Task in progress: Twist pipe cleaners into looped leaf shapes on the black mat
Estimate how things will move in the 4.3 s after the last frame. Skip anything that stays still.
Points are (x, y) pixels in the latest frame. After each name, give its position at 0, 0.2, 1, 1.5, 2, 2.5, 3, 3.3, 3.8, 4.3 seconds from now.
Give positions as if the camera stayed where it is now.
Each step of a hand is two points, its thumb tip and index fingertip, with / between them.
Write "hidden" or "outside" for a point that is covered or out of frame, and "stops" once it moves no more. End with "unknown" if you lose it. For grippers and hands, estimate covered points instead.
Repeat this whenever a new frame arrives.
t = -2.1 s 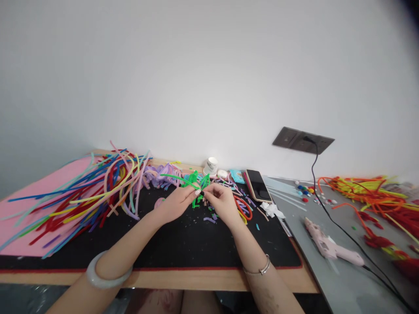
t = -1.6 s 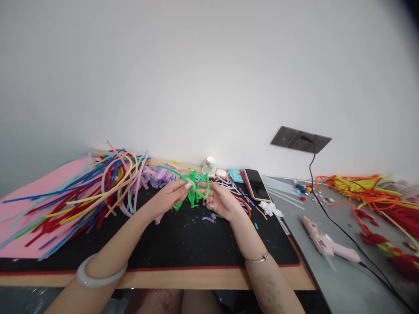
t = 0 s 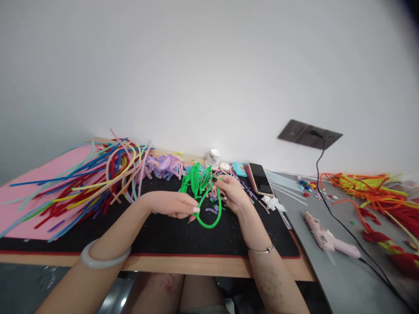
green pipe cleaner bunch: (207, 226) (206, 211) (210, 177) (212, 180) (214, 179) (215, 178) (217, 175) (219, 175) (218, 173) (217, 172)
left hand: (200, 211)/(191, 224) (201, 203)/(192, 216) (197, 181)/(198, 176) (195, 182)/(195, 177) (196, 184)/(194, 187) (197, 184)/(194, 190) (194, 181)/(196, 182) (199, 182)/(198, 186) (196, 175)/(193, 185) (197, 177)/(194, 184)
right hand: (215, 179)/(216, 184) (222, 174)/(224, 178) (236, 167)/(236, 170) (234, 168)/(236, 169) (236, 168)/(238, 166) (240, 167)/(241, 167) (242, 166)/(242, 171) (246, 165)/(245, 169) (245, 165)/(245, 168) (244, 166)/(241, 166)

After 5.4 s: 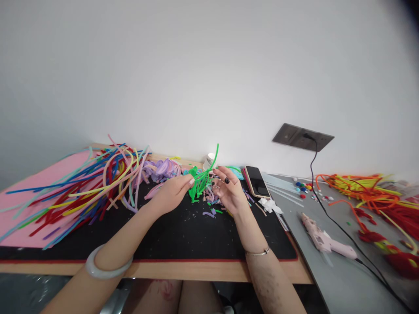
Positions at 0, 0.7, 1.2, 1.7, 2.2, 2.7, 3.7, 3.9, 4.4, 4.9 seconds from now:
green pipe cleaner bunch: (206, 174) (211, 186) (211, 187) (211, 185) (208, 178) (204, 187) (206, 184) (206, 187) (207, 183) (205, 187)
left hand: (193, 181)/(189, 191) (198, 190)/(191, 198) (199, 190)/(193, 198) (194, 185)/(189, 193) (192, 179)/(189, 188) (197, 190)/(191, 200) (197, 192)/(195, 198) (197, 194)/(196, 197) (196, 187)/(190, 197) (198, 190)/(192, 200)
right hand: (223, 180)/(219, 170) (217, 177)/(219, 169) (218, 178)/(221, 167) (240, 169)/(239, 164) (208, 188)/(209, 175) (202, 189)/(201, 191) unknown

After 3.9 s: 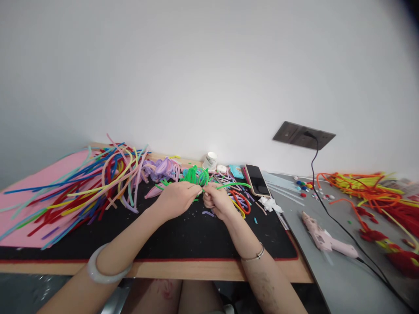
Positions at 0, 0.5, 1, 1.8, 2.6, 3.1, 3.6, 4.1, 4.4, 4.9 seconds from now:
green pipe cleaner bunch: (206, 187) (206, 182) (204, 187) (202, 178) (197, 181) (195, 183) (195, 185) stops
left hand: (196, 193)/(195, 196) (195, 186)/(189, 196) (197, 189)/(191, 199) (199, 186)/(196, 195) (198, 180)/(197, 181) (199, 183)/(195, 180) (197, 183)/(195, 176) (195, 181)/(193, 177) (195, 181)/(192, 184) (199, 188)/(197, 191)
right hand: (202, 187)/(210, 194) (204, 186)/(207, 182) (201, 190)/(201, 190) (209, 179)/(209, 187) (202, 189)/(199, 191) (204, 187)/(202, 194) (203, 188)/(202, 194) (207, 184)/(203, 190) (204, 185)/(202, 193) (201, 190)/(199, 185)

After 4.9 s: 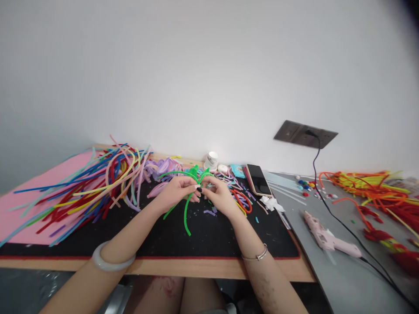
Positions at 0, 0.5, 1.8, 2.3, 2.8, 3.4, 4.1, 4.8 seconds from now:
green pipe cleaner bunch: (195, 187) (195, 189) (200, 191) (191, 165) (200, 176) (212, 182) (213, 188) (215, 188)
left hand: (200, 187)/(198, 190) (199, 187)/(197, 190) (206, 191)/(199, 195) (192, 167)/(186, 172) (199, 173)/(195, 178) (207, 184)/(203, 189) (210, 189)/(206, 193) (209, 189)/(204, 193)
right hand: (202, 189)/(200, 184) (207, 188)/(200, 188) (211, 191)/(208, 190) (229, 174)/(229, 166) (203, 189)/(207, 186) (225, 178)/(223, 187) (216, 185)/(218, 192) (232, 177)/(236, 182)

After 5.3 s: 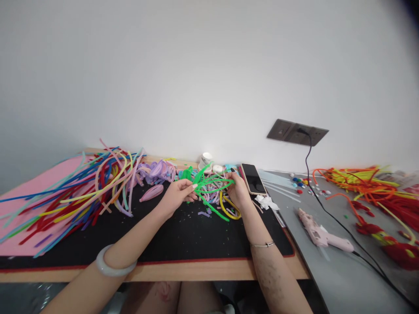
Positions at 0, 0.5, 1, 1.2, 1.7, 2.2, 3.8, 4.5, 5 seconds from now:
green pipe cleaner bunch: (206, 188) (195, 174) (208, 184) (210, 185) (209, 189) (209, 193) (213, 197) (212, 195) (210, 187)
left hand: (199, 186)/(193, 189) (184, 177)/(183, 178) (201, 188)/(199, 191) (204, 190)/(198, 194) (208, 200)/(202, 209) (210, 205)/(201, 213) (211, 210)/(202, 220) (210, 204)/(200, 213) (204, 193)/(199, 203)
right hand: (230, 171)/(229, 179) (207, 192)/(208, 189) (205, 188)/(205, 186) (207, 185)/(210, 191) (203, 189)/(207, 197) (208, 187)/(209, 189) (224, 177)/(227, 185) (224, 177)/(224, 178) (229, 174)/(224, 174)

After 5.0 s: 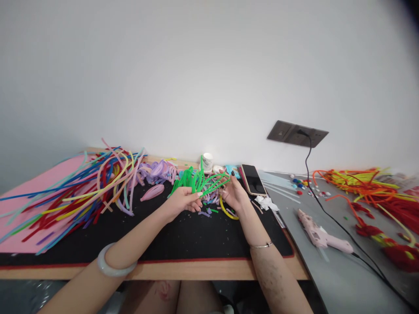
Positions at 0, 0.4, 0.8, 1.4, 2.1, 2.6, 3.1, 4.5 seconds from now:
green pipe cleaner bunch: (210, 187) (208, 188) (209, 192) (211, 201) (207, 195) (205, 190) (204, 191) (206, 195)
left hand: (205, 193)/(199, 203) (207, 196)/(202, 204) (211, 208)/(205, 221) (212, 217)/(204, 224) (209, 200)/(206, 210) (207, 194)/(206, 202) (204, 191)/(204, 197) (207, 197)/(208, 203)
right hand: (229, 174)/(224, 174) (205, 193)/(204, 188) (200, 196)/(201, 191) (209, 186)/(208, 189) (203, 190)/(204, 188) (258, 225)/(263, 219) unknown

